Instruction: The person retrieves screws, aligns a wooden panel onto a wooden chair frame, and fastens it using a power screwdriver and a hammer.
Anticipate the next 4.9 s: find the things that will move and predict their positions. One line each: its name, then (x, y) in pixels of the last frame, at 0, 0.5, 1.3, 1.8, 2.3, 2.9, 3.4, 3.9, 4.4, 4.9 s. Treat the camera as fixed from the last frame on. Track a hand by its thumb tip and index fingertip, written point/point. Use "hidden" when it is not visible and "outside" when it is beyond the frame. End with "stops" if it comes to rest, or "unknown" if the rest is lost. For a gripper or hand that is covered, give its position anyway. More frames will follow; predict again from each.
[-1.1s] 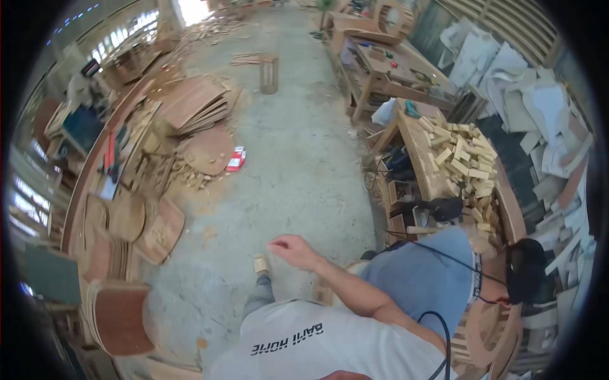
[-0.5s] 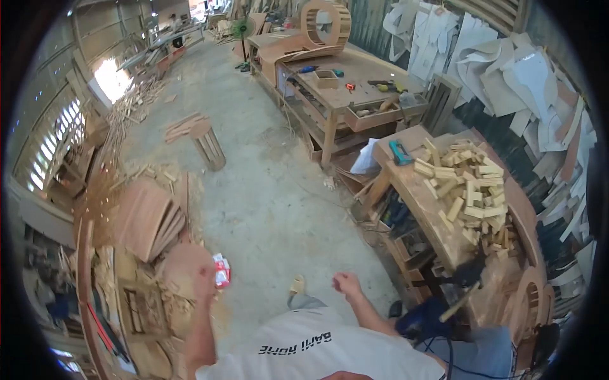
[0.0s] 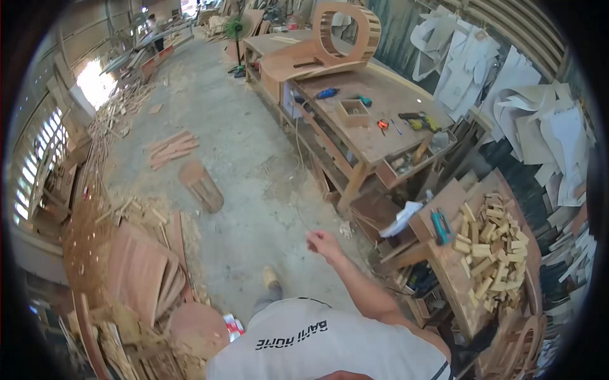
blue pneumatic screwdriver: (327, 93) (327, 93) (327, 93) (323, 83) (295, 57) (298, 58) (300, 58) (300, 59) (306, 51) (307, 51)
left hand: (240, 342)/(241, 345) (213, 131)/(212, 135) (213, 87)/(213, 89) (276, 61)/(276, 64) (314, 61)/(314, 62) (316, 64)/(314, 64) (316, 70)/(312, 71) (317, 71)/(312, 74) (315, 57)/(310, 59) (315, 59)/(310, 58)
right hand: (308, 236)/(306, 241) (303, 154)/(302, 158) (318, 92)/(331, 96) (319, 83)/(318, 87) (289, 54)/(289, 61) (294, 54)/(292, 61) (299, 55)/(296, 61) (302, 54)/(301, 60) (308, 51)/(308, 53) (311, 51)/(311, 52)

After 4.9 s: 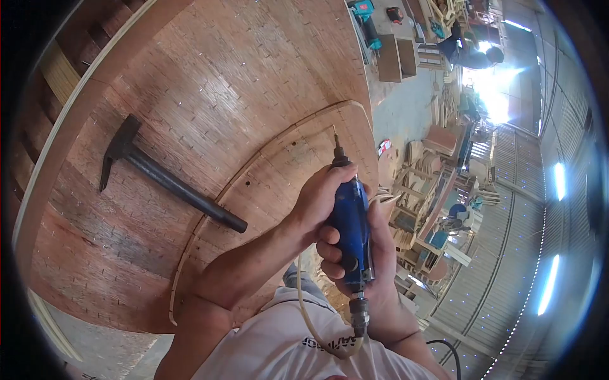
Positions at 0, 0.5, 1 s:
blue pneumatic screwdriver: (350, 224) (343, 213) (342, 208)
left hand: (350, 163)/(360, 183) (343, 158)/(353, 159) (341, 154)/(353, 158)
right hand: (383, 202)/(342, 206) (376, 197)/(332, 198) (374, 195)/(330, 193)

